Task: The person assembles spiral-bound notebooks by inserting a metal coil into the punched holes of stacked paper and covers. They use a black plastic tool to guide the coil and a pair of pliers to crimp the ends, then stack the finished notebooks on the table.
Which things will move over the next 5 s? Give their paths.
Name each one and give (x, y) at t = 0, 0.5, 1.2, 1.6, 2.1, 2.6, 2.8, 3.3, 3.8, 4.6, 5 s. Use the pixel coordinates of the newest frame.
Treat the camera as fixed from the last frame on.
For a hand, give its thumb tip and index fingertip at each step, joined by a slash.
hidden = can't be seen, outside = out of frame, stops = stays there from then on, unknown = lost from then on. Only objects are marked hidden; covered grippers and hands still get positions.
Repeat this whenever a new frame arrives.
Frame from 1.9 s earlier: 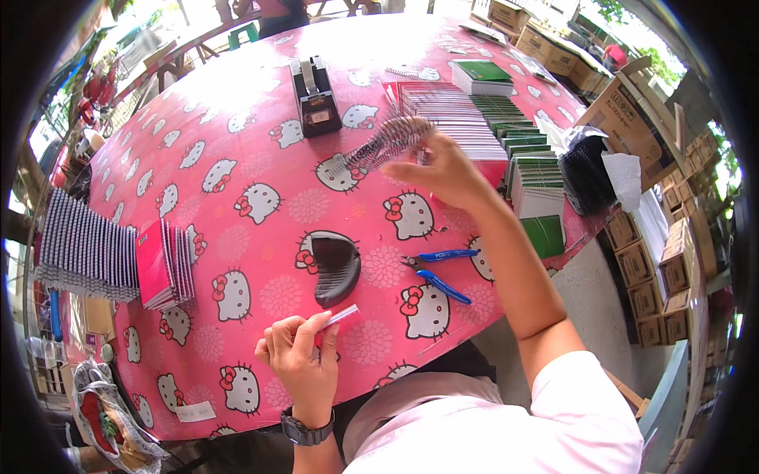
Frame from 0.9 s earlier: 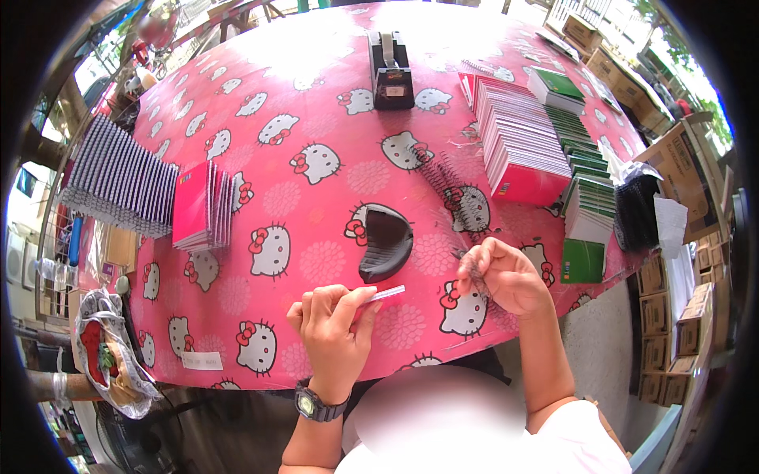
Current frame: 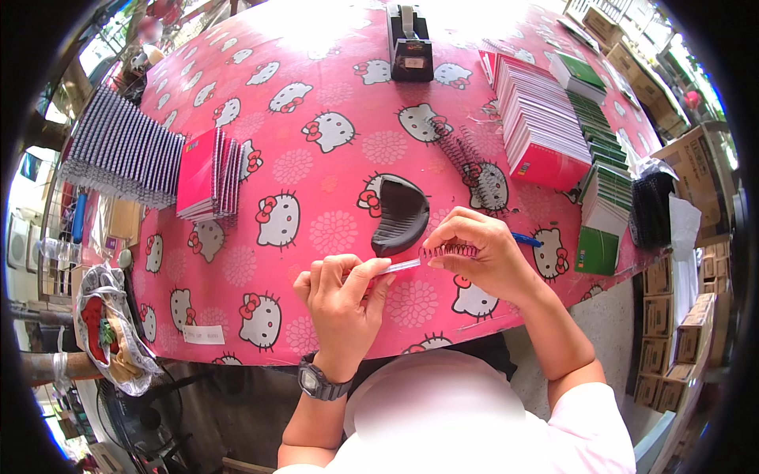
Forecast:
black curved plastic tool: (401, 214) (401, 214) (401, 214) (401, 214) (401, 214) (401, 214) (401, 214) (401, 214) (401, 214) (426, 303) (413, 306)
pink notebook: (384, 271) (384, 272) (359, 284) (360, 287) (362, 288) (360, 286) (362, 290) (363, 296) (357, 294) (372, 301) (362, 305)
metal spiral coil: (453, 251) (446, 248) (451, 273) (457, 285) (460, 291) (461, 284) (458, 294) (457, 305) (453, 298) (472, 320) (444, 312)
metal spiral coil: hidden hidden hidden hidden hidden hidden hidden (501, 158) (476, 145) (490, 157) (490, 157)
left hand: (393, 277)/(382, 262) (393, 278)/(381, 265) (418, 288)/(406, 271) (418, 292)/(411, 272) (422, 291)/(410, 279) (420, 297)/(408, 282) (419, 301)/(406, 284) (420, 311)/(405, 295) (407, 304)/(393, 289) (382, 311)/(367, 297) (378, 309)/(344, 258)
right hand: (436, 263)/(432, 248) (434, 256)/(431, 248) (458, 189)/(463, 167) (486, 159)/(486, 139) (455, 201)/(458, 172) (463, 172)/(475, 165) (461, 168)/(472, 163) (502, 142)/(502, 138) (484, 189)/(487, 173) (441, 330)/(408, 290) (416, 315)/(401, 288)

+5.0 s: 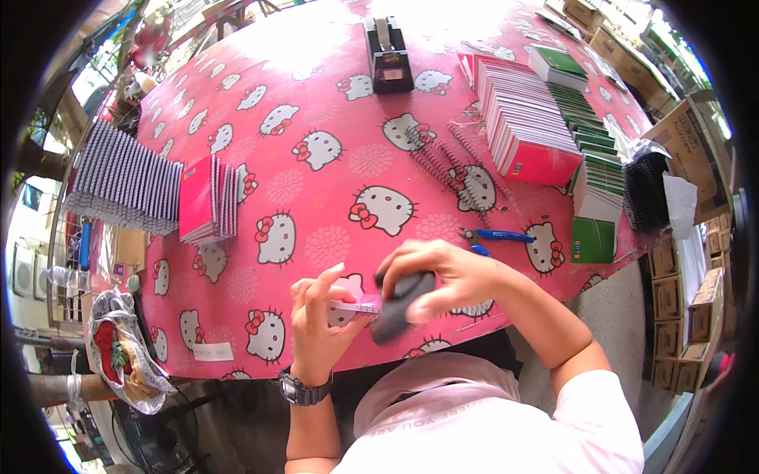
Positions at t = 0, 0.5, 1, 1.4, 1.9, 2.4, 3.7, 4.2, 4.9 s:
black curved plastic tool: (402, 306) (373, 286) (367, 249) (378, 230) stops
pink notebook: (359, 309) (337, 298) (351, 296) (363, 273) (374, 292) (373, 299) (197, 189) (192, 194) (192, 194)
pink notebook: hidden hidden hidden hidden hidden hidden (527, 159) (413, 253) (390, 293)
metal spiral coil: (440, 312) (406, 305) (383, 290) (374, 261) (379, 271) (378, 270) (213, 185) (208, 193) (208, 193)
left hand: (376, 312)/(338, 265) (362, 304)/(322, 275) (361, 297)/(330, 285) (336, 270)/(330, 256) (350, 277)/(342, 264) (359, 276)/(351, 269) (222, 218)/(188, 189) (410, 272)/(394, 225) (374, 307)/(388, 285)
right hand: (408, 315)/(395, 291) (384, 304)/(377, 276) (365, 277)/(367, 237) (364, 278)/(356, 254) (359, 288)/(359, 263) (354, 284)/(365, 262) (540, 152)/(539, 134) (445, 254)/(442, 240) (397, 264)/(392, 251)

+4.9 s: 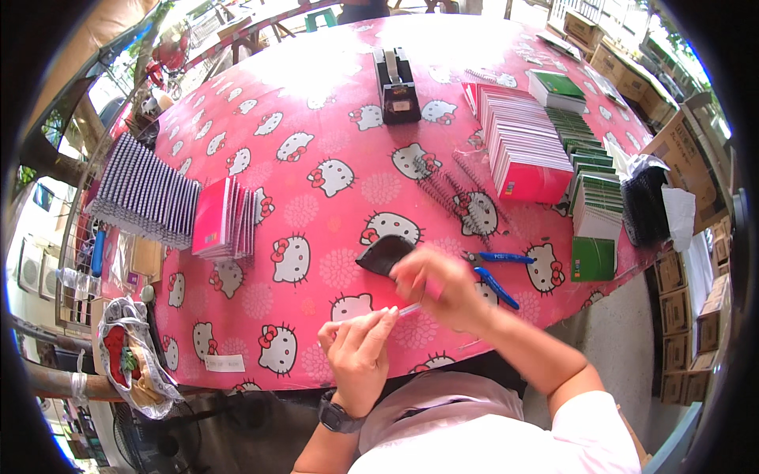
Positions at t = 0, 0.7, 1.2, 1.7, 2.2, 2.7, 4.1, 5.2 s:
black curved plastic tool: (385, 256) (385, 256) (385, 256) (385, 256) (392, 266) (384, 278) (414, 301) (413, 242)
pink notebook: (397, 314) (384, 314) (375, 317) (373, 320) (368, 337) (369, 342) (361, 317) (347, 337)
metal spiral coil: (478, 187) (448, 267) (435, 295) (443, 299) (455, 316) (460, 347) hidden (409, 323)
left hand: (381, 328)/(395, 307) (381, 319)/(390, 302) (381, 325)/(391, 307) (386, 326)/(392, 308) (422, 336)/(410, 325) (420, 350)/(405, 332) (376, 324)/(369, 308) (384, 339)/(369, 329)
right hand: (404, 288)/(399, 275) (437, 281)/(426, 265) (433, 300)/(426, 293) (433, 307)/(417, 287) (411, 289)/(381, 263) (398, 307)/(375, 272) (428, 345)/(395, 301) (425, 261)/(410, 229)

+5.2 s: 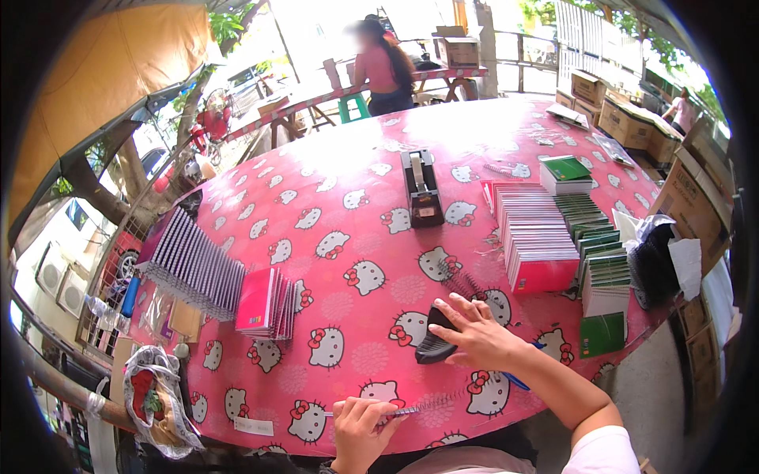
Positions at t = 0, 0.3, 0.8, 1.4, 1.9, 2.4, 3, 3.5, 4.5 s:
black curved plastic tool: (436, 337) (442, 336) (442, 336) (438, 338) (426, 369) (426, 409) (429, 374) (413, 373) (394, 357)
pink notebook: (374, 414) (377, 407) (378, 405) (381, 413) (394, 415) (377, 405) (381, 396) (375, 388) (396, 391)
metal spiral coil: (429, 404) (428, 395) (429, 393) (440, 407) hidden hidden (407, 390) (408, 386) (413, 385)
left hand: (406, 417)/(393, 409) (406, 404)/(392, 399) (406, 403)/(394, 397) (410, 418)/(398, 412) (398, 426)/(386, 413) (392, 416)/(386, 411) (397, 395)/(384, 387) (397, 394)/(346, 356) (393, 391)/(373, 381)
right hand: (447, 352)/(434, 325) (436, 395)/(432, 387) (429, 396)/(432, 385) (438, 366)/(430, 324) (425, 397)/(414, 367) (441, 417)/(409, 405) (461, 378)/(420, 376) (436, 380)/(407, 373) (392, 381)/(394, 352)

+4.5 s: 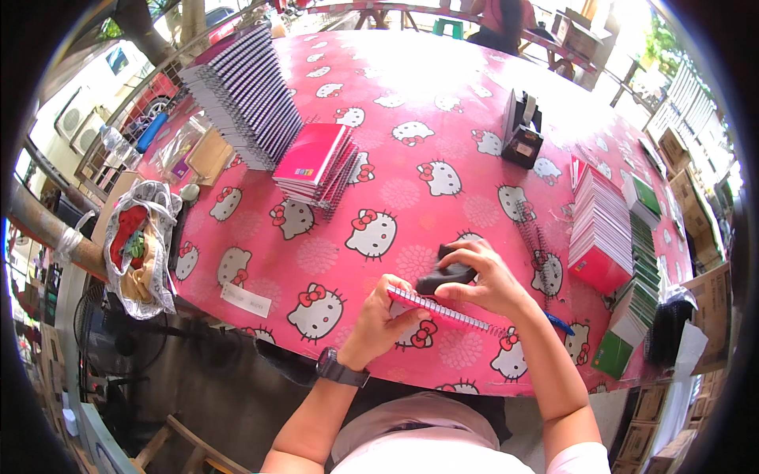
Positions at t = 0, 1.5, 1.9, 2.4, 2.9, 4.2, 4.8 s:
pink notebook: (427, 313) (453, 330) (383, 195) (312, 161) (312, 161) (323, 153) (323, 153)
pink notebook: hidden hidden hidden hidden hidden (591, 266) (448, 316)
metal spiral coil: (448, 314) (456, 295) (423, 207) (338, 169) (333, 171) (343, 162) (343, 162)
left hand: (424, 312)/(406, 292) (435, 287)/(426, 284) (370, 217)/(364, 183) (274, 163)/(289, 160) (266, 167)/(279, 163) (244, 169)/(257, 162) (424, 317)/(419, 302)
right hand: (438, 300)/(443, 269) (436, 286)/(447, 279) (399, 141)/(407, 139) (341, 130)/(341, 132) (339, 130)/(335, 138) (599, 262)/(607, 252) (470, 325)/(479, 313)

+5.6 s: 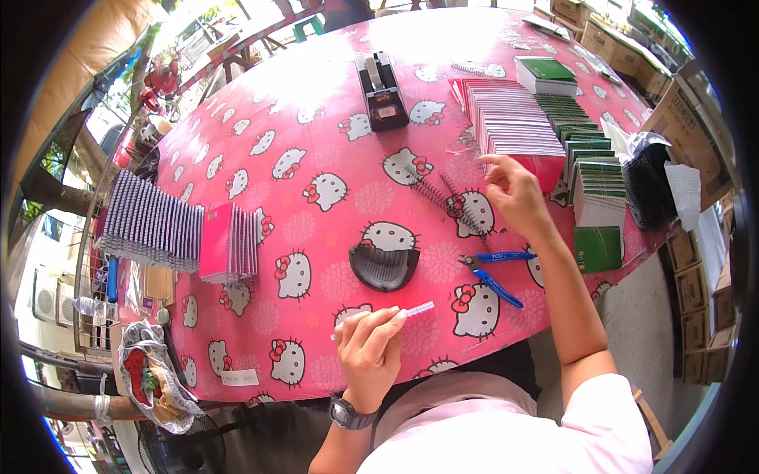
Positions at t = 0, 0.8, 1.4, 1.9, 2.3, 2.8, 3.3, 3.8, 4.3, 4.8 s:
blue-handled pliers: (489, 269) (489, 269) (489, 269) (489, 269) (489, 269) (489, 269) (489, 269) (489, 269) (538, 261) (432, 315)
pink notebook: (389, 320) (385, 312) (383, 317) (383, 321) (379, 322) (375, 322) (376, 320) (375, 321) (367, 314) (362, 318)
metal spiral coil: hidden (464, 253) (445, 298) (443, 302) (443, 304) (427, 308) (425, 306) (464, 309) (458, 281) (432, 270)
left hand: (397, 326)/(403, 315) (394, 313)/(395, 298) (394, 319)/(400, 303) (407, 324)/(403, 307) (408, 323)/(407, 307) (403, 323)/(391, 291) (413, 319)/(403, 306) (425, 317)/(415, 309) (415, 307)/(402, 299) (400, 304)/(391, 293)
right hand: (494, 189)/(484, 165) (461, 249)/(450, 228) (442, 305)/(428, 296) (439, 313)/(417, 279) (434, 312)/(423, 295) (422, 318)/(400, 300) (424, 310)/(399, 279) (495, 299)/(497, 247) (536, 289)/(527, 252) (446, 337)/(443, 298)

